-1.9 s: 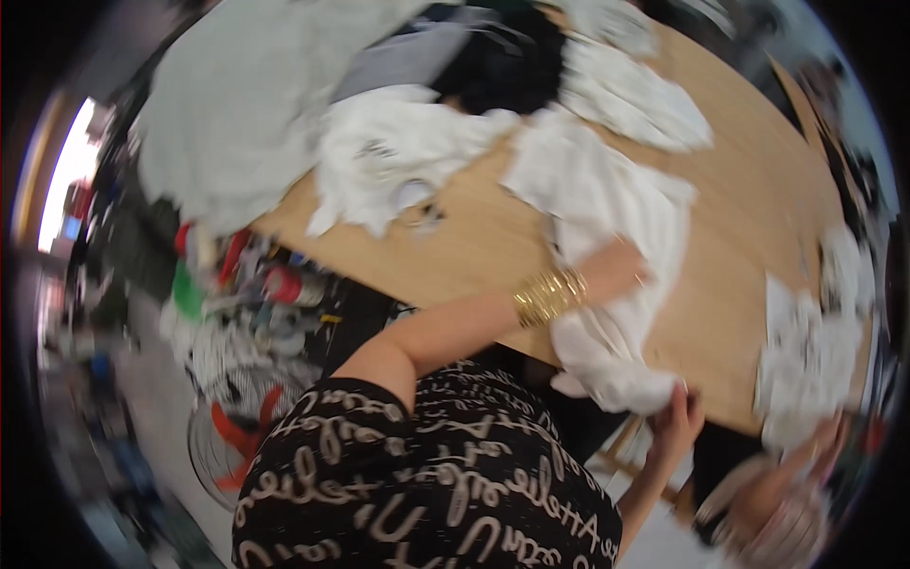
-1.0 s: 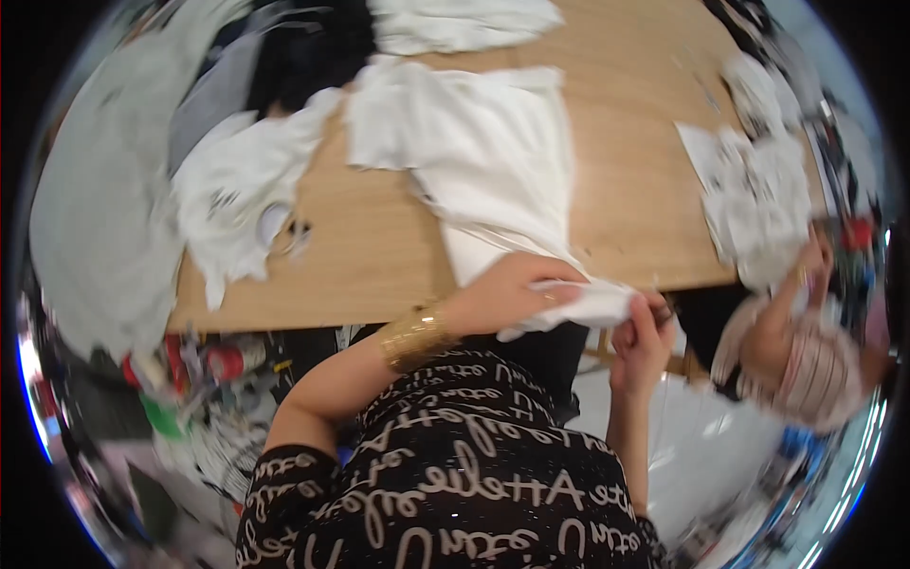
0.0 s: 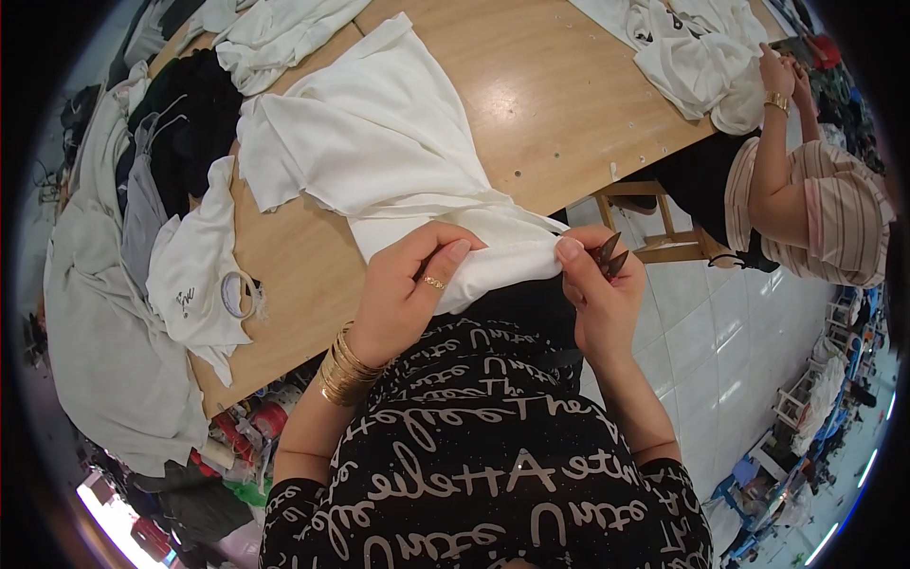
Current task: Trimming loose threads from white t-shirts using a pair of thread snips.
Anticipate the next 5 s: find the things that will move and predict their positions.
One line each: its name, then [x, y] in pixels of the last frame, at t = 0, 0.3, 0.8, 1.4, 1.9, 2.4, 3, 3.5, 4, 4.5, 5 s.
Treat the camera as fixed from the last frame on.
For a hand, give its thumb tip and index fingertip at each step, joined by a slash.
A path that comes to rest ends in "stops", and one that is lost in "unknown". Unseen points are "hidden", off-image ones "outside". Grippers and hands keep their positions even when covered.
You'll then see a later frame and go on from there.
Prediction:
white t-shirt: [398, 154] [396, 155] [394, 156] [379, 153] [375, 153] [390, 152] [388, 153] [391, 150] stops
thread snips: [609, 259] [620, 250] [632, 238] [634, 228] [642, 224] [555, 265] [531, 265] [528, 265] [522, 266] [538, 254] [545, 260]
left hand: [464, 253]/[463, 245] [478, 279]/[475, 273] [480, 277]/[474, 253] [466, 245]/[461, 236] [473, 248]/[477, 243] [476, 255]/[485, 252] [479, 253]/[488, 251] [481, 249]/[490, 253] [482, 255]/[489, 255] [479, 252]/[488, 250] [473, 251]/[487, 245]
right hand: [568, 242]/[558, 245] [578, 234]/[571, 238] [592, 223]/[584, 224] [591, 214]/[582, 216] [598, 198]/[590, 200] [532, 279]/[555, 255] [516, 271]/[534, 257] [511, 271]/[529, 257] [510, 273]/[524, 263] [522, 264]/[533, 259] [525, 263]/[544, 253]

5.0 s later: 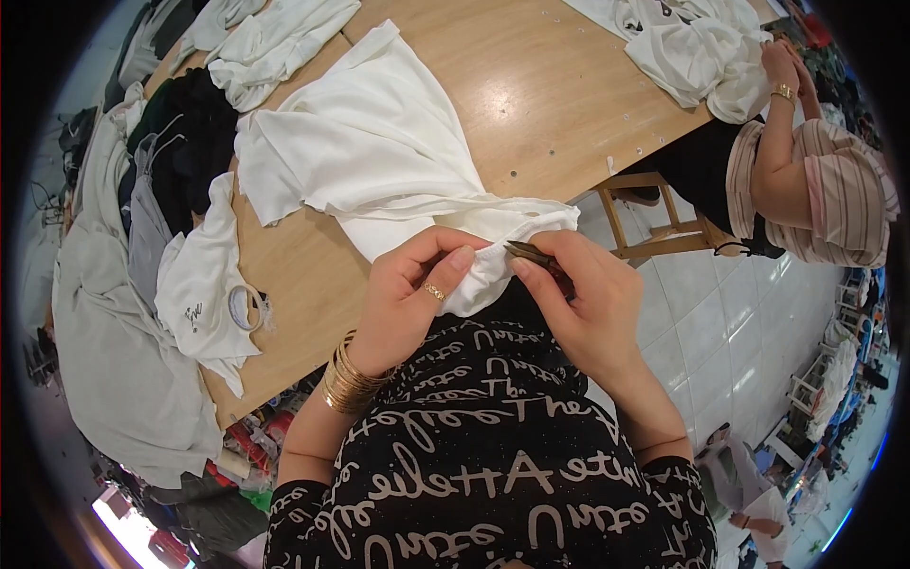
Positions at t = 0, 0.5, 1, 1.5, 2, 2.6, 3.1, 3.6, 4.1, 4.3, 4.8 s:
thread snips: [540, 260] [537, 256] [537, 238] [574, 275] [599, 263] [640, 255] [645, 246] [608, 241] [570, 246] [537, 267] [531, 268]
left hand: [467, 255]/[482, 248] [469, 255]/[484, 248] [471, 255]/[480, 254] [464, 256]/[473, 253] [464, 257]/[474, 254] [476, 262]/[478, 261] [445, 251]/[450, 250] [454, 253]/[458, 250] [458, 254]/[480, 250] [456, 252]/[481, 245] unknown
right hand: [521, 264]/[540, 253] [519, 265]/[529, 255] [543, 239]/[535, 262] [519, 268]/[520, 217] [555, 255]/[550, 242] [595, 250]/[596, 251] [611, 231]/[616, 204] [555, 237]/[559, 231] [537, 258]/[563, 227] [513, 277]/[532, 253] [510, 278]/[525, 257]

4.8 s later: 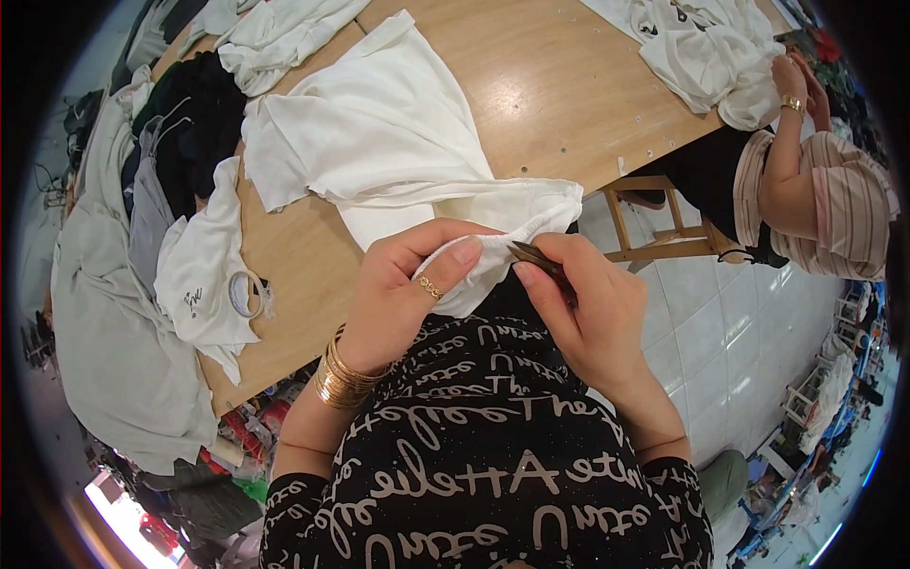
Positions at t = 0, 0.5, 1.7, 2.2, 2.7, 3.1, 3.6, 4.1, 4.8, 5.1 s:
thread snips: [545, 263] [544, 261] [549, 262] [556, 253] [550, 261] [549, 258] [544, 252] [544, 250] [556, 269] [562, 241]
right hand: [522, 272]/[539, 252] [525, 270]/[540, 253] [527, 268]/[544, 255] [533, 262]/[545, 250] [529, 267]/[544, 253] [528, 265]/[545, 251] [522, 260]/[531, 250] [522, 258]/[541, 246] [552, 216]/[551, 267] [571, 209]/[565, 265]

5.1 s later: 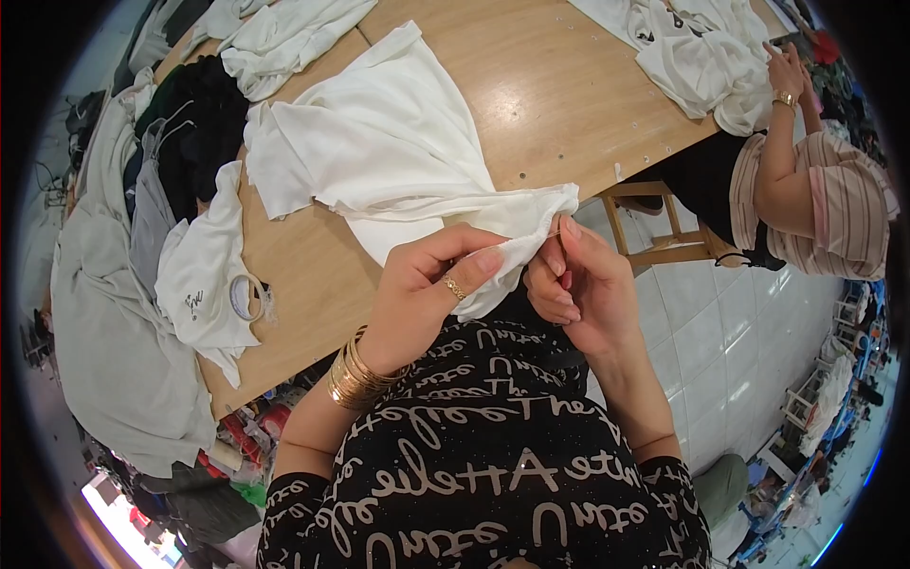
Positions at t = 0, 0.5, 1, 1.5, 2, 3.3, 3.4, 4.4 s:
thread snips: [560, 245] [602, 238] [713, 230] [581, 272] [606, 270] [696, 256] [697, 256] [582, 218]
left hand: [492, 256]/[505, 251] [502, 261]/[509, 258] [458, 250]/[471, 243] [470, 258]/[481, 253] [477, 263]/[481, 258] [420, 242]/[422, 244] [425, 242]/[427, 244] [495, 260]/[492, 255]
right hand: [569, 214]/[563, 267] [609, 212]/[603, 263] [672, 223]/[677, 202] [544, 266]/[546, 246] [557, 280]/[562, 280] [703, 273]/[704, 250] [697, 268]/[698, 245] [537, 224]/[538, 226]

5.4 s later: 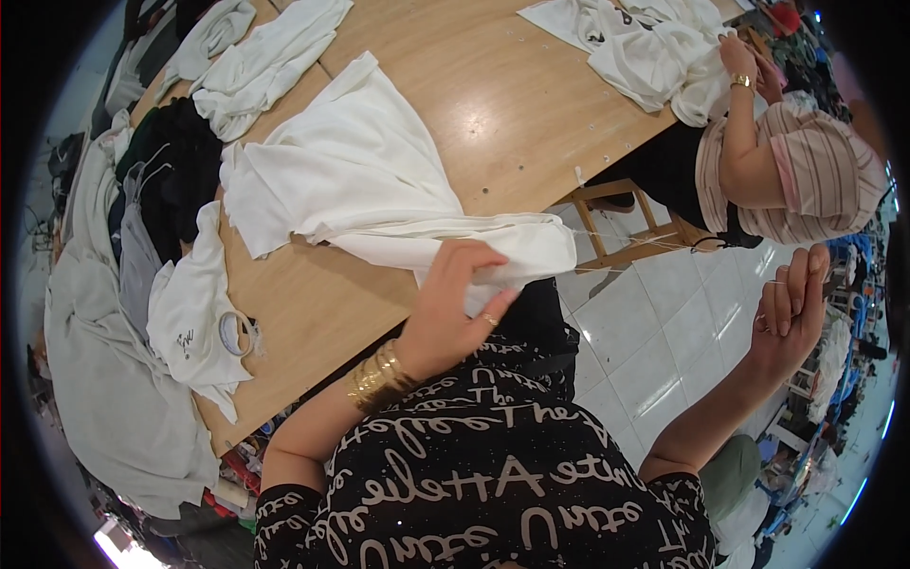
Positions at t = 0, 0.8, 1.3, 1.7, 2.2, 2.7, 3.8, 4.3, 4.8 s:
white t-shirt: [373, 191] [384, 185] [393, 183] [381, 189] [371, 195] [369, 200] [372, 195] [367, 194] [365, 193]
thread snips: hidden hidden hidden hidden hidden hidden [572, 284] [574, 246] [585, 242]
left hand: [498, 283]/[495, 263] [533, 258]/[524, 238] [550, 255]/[542, 242] [461, 288]/[456, 280] [429, 303]/[427, 295] [428, 306]/[439, 290] [464, 293]/[473, 274] [460, 280]/[451, 261] [440, 276]/[447, 266]
right hand: [820, 265]/[813, 266] [857, 291]/[847, 292] [865, 300]/[857, 299] [819, 241]/[810, 237] [806, 215]/[796, 213] [808, 218]/[799, 212] [517, 279]/[524, 262] [529, 250]/[529, 262] [542, 245]/[541, 253]

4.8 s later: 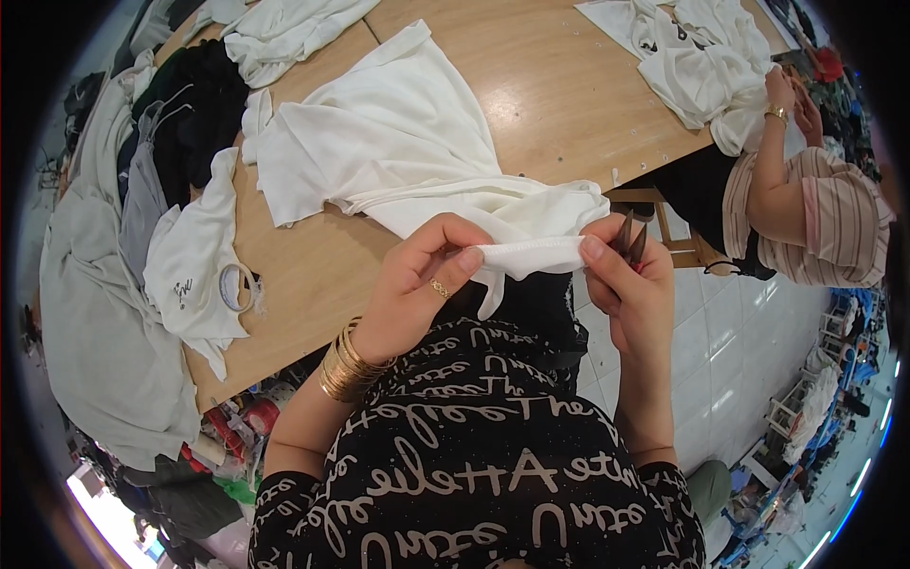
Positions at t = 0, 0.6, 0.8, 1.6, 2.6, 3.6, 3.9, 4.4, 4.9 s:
thread snips: [630, 245] [627, 243] [641, 239] [629, 229] [623, 243] [574, 262] [573, 261] [571, 262] [599, 260]
left hand: [477, 255]/[485, 246] [518, 261]/[523, 233] [521, 261]/[523, 241] [508, 265]/[516, 245] [530, 255]/[533, 247] [523, 252]/[527, 249] [524, 252]/[529, 247] [526, 257]/[529, 250] [528, 260]/[529, 252]
right hand: [587, 240]/[584, 248] [587, 239]/[583, 247] [601, 234]/[595, 241] [607, 219]/[598, 234] [590, 237]/[585, 240] [559, 268]/[578, 248] [556, 268]/[578, 247] [552, 260]/[574, 245] [605, 240]/[591, 251]

